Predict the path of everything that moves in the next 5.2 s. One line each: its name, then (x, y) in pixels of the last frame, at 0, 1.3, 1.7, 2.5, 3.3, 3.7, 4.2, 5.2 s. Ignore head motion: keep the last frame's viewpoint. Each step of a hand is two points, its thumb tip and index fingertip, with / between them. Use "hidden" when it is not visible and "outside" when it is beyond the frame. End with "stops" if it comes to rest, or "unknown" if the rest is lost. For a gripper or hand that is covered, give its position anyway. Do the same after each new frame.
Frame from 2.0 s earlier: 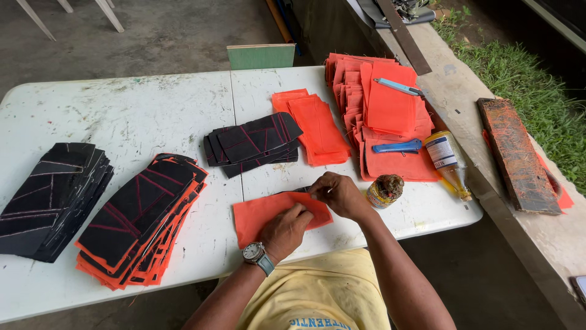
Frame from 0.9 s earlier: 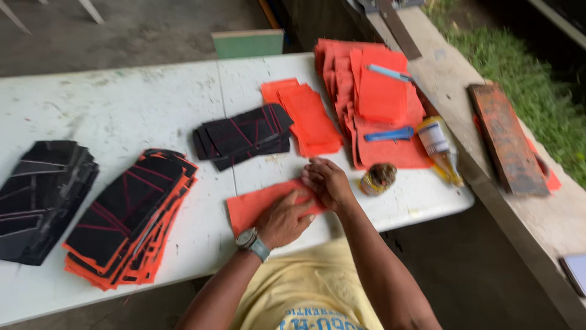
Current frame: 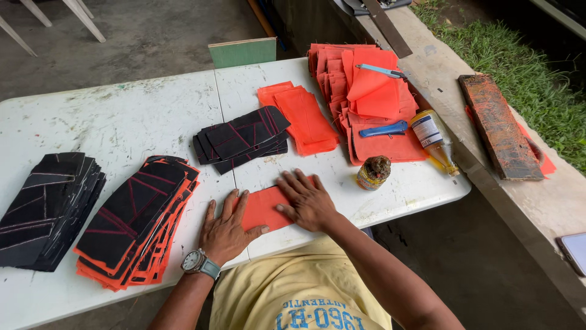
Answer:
black stitched panel with orange fabric backing: (270, 208) (276, 196) (282, 192) (277, 198) (283, 196) (279, 193) (271, 200) (270, 195)
small glue-crusted jar with yellow label: (374, 172) (308, 177) (286, 209) (306, 180) (300, 202) (311, 167) (313, 167) (320, 175)
left hand: (267, 228)/(243, 189) (252, 212)/(273, 190) (256, 219)/(272, 190) (257, 224)/(273, 194) (258, 218)/(274, 192) (257, 217)/(274, 194) (291, 210)/(290, 191) (291, 209)/(293, 190)
right hand: (280, 206)/(282, 177) (303, 192)/(305, 170) (284, 221)/(287, 190) (297, 194)/(307, 163) (296, 215)/(297, 187) (305, 188)/(309, 158) (305, 179)/(314, 151) (309, 189)/(321, 158)

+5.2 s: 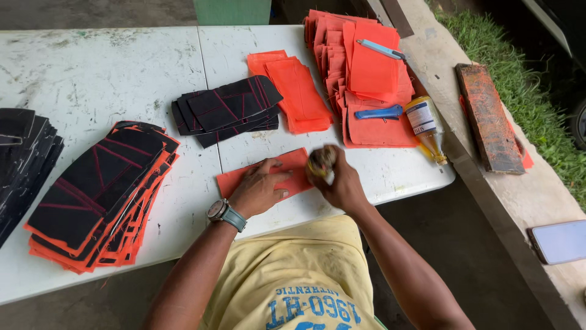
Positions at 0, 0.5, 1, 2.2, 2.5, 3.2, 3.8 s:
black stitched panel with orange fabric backing: (266, 181) (275, 194) (283, 182) (284, 179) (287, 179) (300, 194) (274, 202)
small glue-crusted jar with yellow label: (321, 164) (346, 191) (320, 215) (322, 212) (290, 121) (317, 134) (312, 161)
left hand: (287, 198)/(291, 177) (276, 204)/(290, 194) (280, 206)/(267, 158) (276, 216)/(271, 156) (278, 214)/(274, 156) (290, 228)/(288, 168) (287, 207)/(284, 184)
right hand: (310, 179)/(327, 147) (338, 210)/(343, 172) (309, 226)/(326, 184) (311, 220)/(327, 185) (281, 139)/(299, 108) (305, 155)/(321, 123) (304, 184)/(309, 146)

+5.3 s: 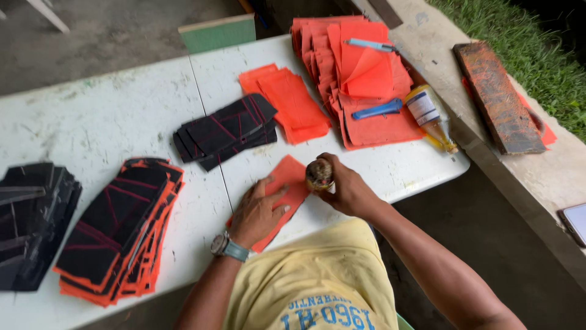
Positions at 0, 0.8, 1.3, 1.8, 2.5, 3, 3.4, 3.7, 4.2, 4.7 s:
black stitched panel with orange fabric backing: (272, 202) (274, 218) (290, 222) (286, 233) (229, 155) (118, 242) stops
small glue-crusted jar with yellow label: (320, 175) (373, 155) stops
black panel with pink stitching: (230, 124) (230, 124) (230, 124) (230, 124) (230, 124) (230, 124) (241, 122) (220, 79) (285, 166) (297, 167)
left hand: (288, 208)/(286, 185) (282, 239)/(287, 206) (271, 231)/(272, 201) (264, 240)/(266, 209) (259, 194)/(264, 179) (118, 214)/(87, 186) (231, 145)/(228, 133) (205, 121)/(207, 116) (272, 227)/(264, 203) (228, 188)/(222, 182)
right hand: (310, 187)/(316, 151) (361, 171)/(391, 126) (395, 162)/(435, 133) (322, 187)/(312, 153) (273, 203)/(278, 180) (283, 202)/(279, 180) (272, 203)/(272, 174) (270, 186)/(279, 154) (290, 178)/(284, 164) (303, 180)/(297, 163)

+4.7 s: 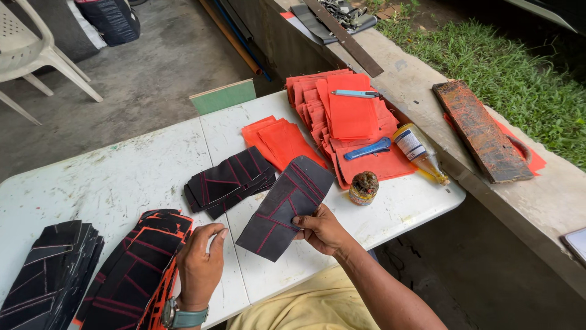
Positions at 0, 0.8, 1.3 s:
black panel with pink stitching: (286, 208) (278, 220) (292, 239)
left hand: (226, 233)/(220, 228) (194, 257)/(205, 242) (267, 254)/(264, 231)
right hand: (295, 219)/(289, 204) (309, 223)/(289, 205) (278, 257)/(276, 249)

